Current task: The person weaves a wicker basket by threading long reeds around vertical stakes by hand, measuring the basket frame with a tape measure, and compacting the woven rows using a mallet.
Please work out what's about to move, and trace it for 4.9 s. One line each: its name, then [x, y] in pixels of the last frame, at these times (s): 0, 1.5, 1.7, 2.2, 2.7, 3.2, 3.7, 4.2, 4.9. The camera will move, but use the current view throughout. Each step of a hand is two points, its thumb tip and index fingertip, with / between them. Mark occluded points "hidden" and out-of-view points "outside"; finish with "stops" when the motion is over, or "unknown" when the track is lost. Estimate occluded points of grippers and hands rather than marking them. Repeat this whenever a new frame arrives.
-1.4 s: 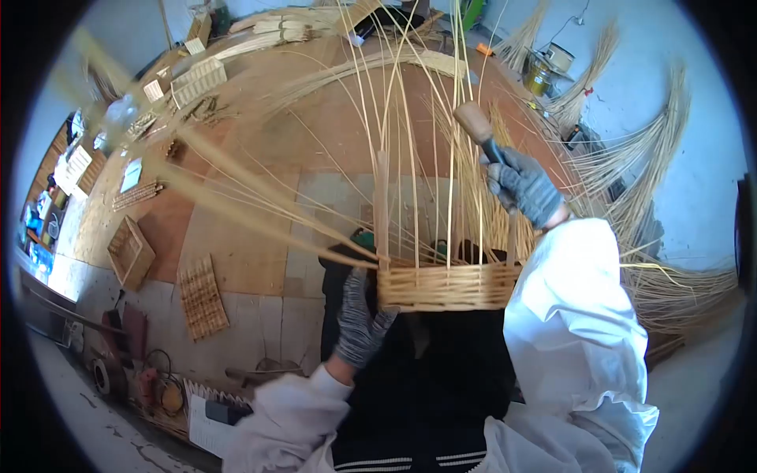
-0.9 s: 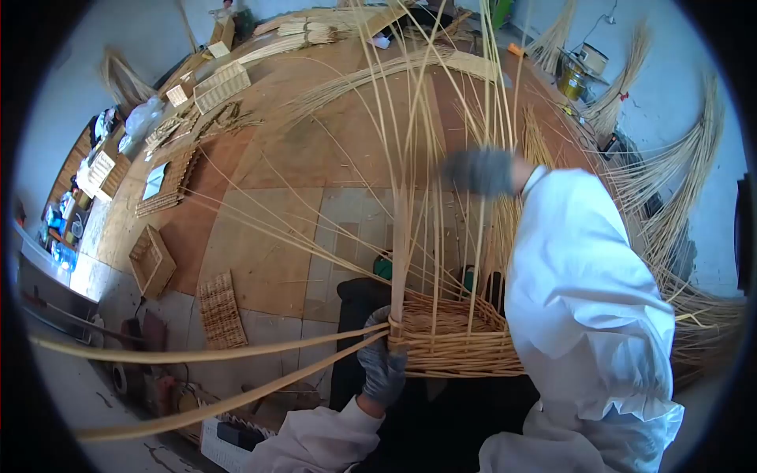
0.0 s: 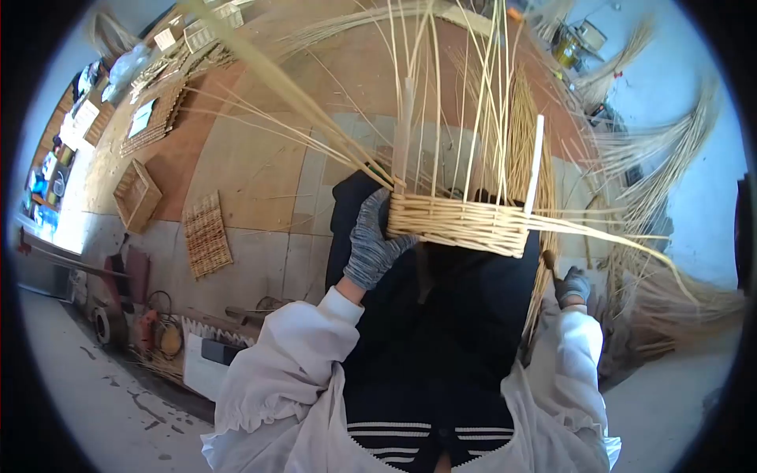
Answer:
partly woven wicker basket: [458, 220] [428, 220] [433, 221] [430, 213] [425, 214] [439, 218] [445, 225] [458, 229] [464, 228]
left hand: [417, 239]/[389, 194] [368, 166]/[377, 166] [400, 209]/[397, 194] [407, 199]/[397, 196] [404, 194]/[397, 194] [396, 194]/[390, 190] [418, 180]/[409, 169] [462, 205]/[447, 193] [450, 194]/[434, 175]
right hand: [560, 276]/[571, 271] [469, 191]/[459, 198] [468, 196]/[455, 200] [420, 109]/[417, 101] [434, 102]/[450, 90] [494, 151]/[493, 155] [518, 200]/[508, 198] [554, 207]/[554, 206] [591, 222]/[582, 218]

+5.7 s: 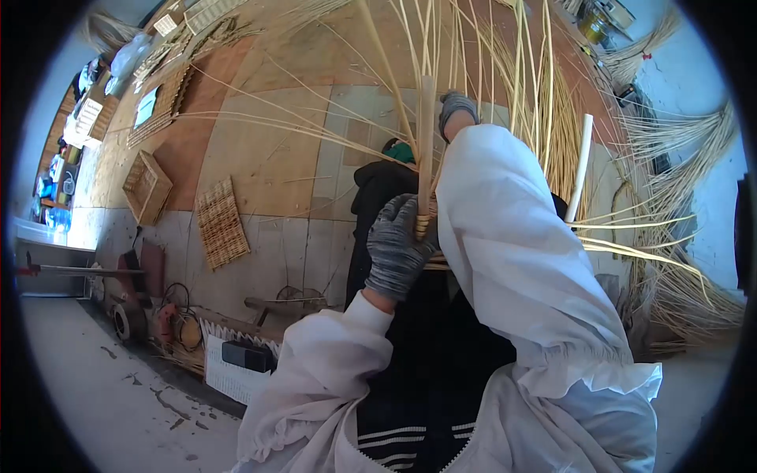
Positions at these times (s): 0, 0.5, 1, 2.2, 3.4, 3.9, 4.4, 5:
partly woven wicker basket: [431, 225] [493, 244] [502, 244] [527, 236] [472, 249] [484, 249] [518, 276] [484, 248]
left hand: [429, 220]/[418, 198] [378, 229]/[373, 207] [413, 220]/[407, 205] [437, 215]/[447, 187] [424, 212]/[395, 185] [466, 218]/[442, 218] [529, 177]/[493, 147] [546, 219]/[519, 210]
right hand: [447, 88]/[437, 93] [595, 253]/[582, 255] [499, 175]/[488, 184] [448, 239]/[459, 186] [560, 213]/[538, 228] [533, 152]/[535, 129] [614, 247]/[607, 247] [622, 175]/[615, 173]

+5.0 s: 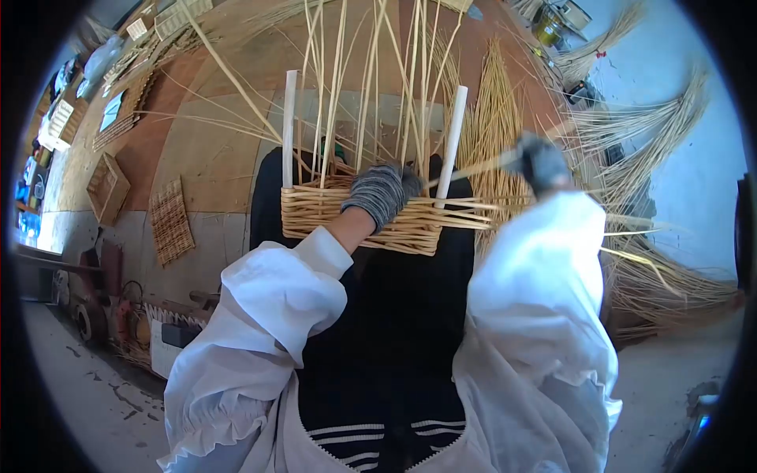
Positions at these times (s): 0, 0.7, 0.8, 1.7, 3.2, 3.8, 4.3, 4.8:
partly woven wicker basket: [361, 213] [357, 211] [358, 210] [374, 216] [358, 211] [347, 204] [365, 207] [365, 207]
long weaving reed: hidden hidden hidden [260, 135] [391, 103] [498, 170] [497, 317] [432, 272]
short reed piece: hidden hidden hidden hidden hidden [388, 199] [363, 260] [310, 213]
left hand: [421, 181]/[400, 177] [451, 199]/[438, 187] [449, 198]/[437, 192] [333, 170]/[331, 167] [318, 168]/[333, 174] [384, 190]/[395, 194] [367, 243]/[379, 230] [313, 236]/[328, 230]
right hand: [520, 135]/[514, 136] [551, 210]/[540, 207] [554, 219]/[540, 220] [430, 213]/[440, 192] [408, 88]/[389, 92] [485, 161]/[468, 156] [485, 312]/[474, 283] [457, 285]/[437, 279]

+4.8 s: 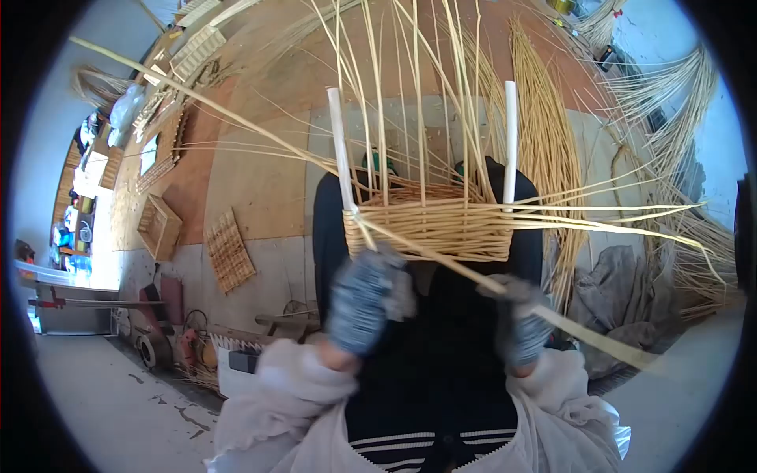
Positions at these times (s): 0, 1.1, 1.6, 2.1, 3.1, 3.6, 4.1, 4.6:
partly woven wicker basket: [428, 225] [442, 222] [448, 228] [439, 227] [420, 229] [424, 228] [446, 229] [422, 223]
long weaving reed: [503, 287] [577, 216] [597, 190] [554, 160] [615, 235] hidden hidden hidden
left hand: [377, 267]/[392, 258] [421, 221]/[411, 175] [468, 200]/[452, 184] [474, 203]/[453, 207] [516, 205]/[502, 189] [589, 256]/[581, 258] [495, 124]/[487, 97] [389, 231]/[347, 194]
right hand: [529, 300]/[508, 293] [549, 206]/[540, 208] [576, 188]/[574, 187] [542, 147]/[545, 135] [611, 245]/[595, 225] [498, 180]/[500, 178] [492, 205]/[501, 193] [517, 176]/[530, 159]

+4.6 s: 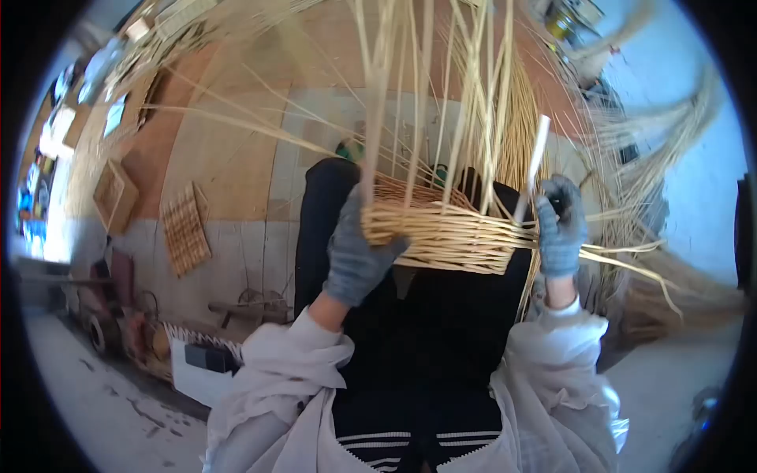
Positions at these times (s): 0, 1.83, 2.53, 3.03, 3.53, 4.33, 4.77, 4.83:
partly woven wicker basket: [438, 231] [356, 251] [404, 242] [410, 240] [414, 246] [440, 240] [443, 243] [455, 244]
left hand: [397, 234]/[359, 189] [353, 190]/[365, 177] [371, 236]/[362, 220] [369, 210]/[360, 202] [388, 171]/[337, 152] [437, 222]/[432, 203] [485, 193]/[432, 163] [484, 215]/[439, 166]
right hand: [535, 199]/[545, 184] [355, 228]/[360, 243] [489, 183]/[484, 174] [481, 156]/[490, 132] [527, 214]/[513, 210] [495, 97]/[503, 64] [604, 230]/[589, 223] [595, 240]/[584, 228]

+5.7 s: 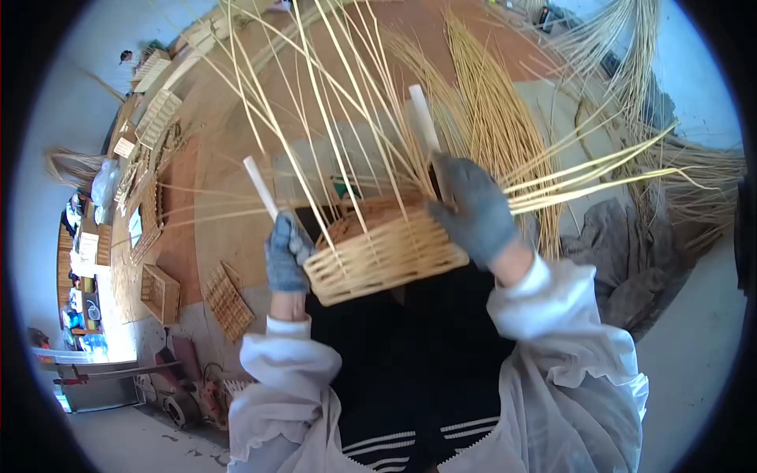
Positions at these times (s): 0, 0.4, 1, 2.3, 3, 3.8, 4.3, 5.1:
partly woven wicker basket: [384, 251] [328, 304] [376, 129] [359, 234] [384, 251] [396, 217] [375, 242] [375, 242]
blue tape measure: hidden hidden hidden hidden hidden hidden [585, 264] [515, 88]
left hand: [279, 218]/[289, 231] [151, 306]/[167, 313] [205, 132]/[224, 119] [234, 220]/[242, 232] [457, 267]/[431, 198] [449, 251]/[431, 183] [282, 298]/[282, 301] [234, 167]/[244, 158]
right hand: [447, 212]/[452, 181] [475, 174]/[460, 167] [509, 81]/[510, 85] [446, 208]/[464, 189] [530, 255]/[533, 225] [522, 299]/[524, 303] [582, 244]/[581, 234] [475, 86]/[478, 94]

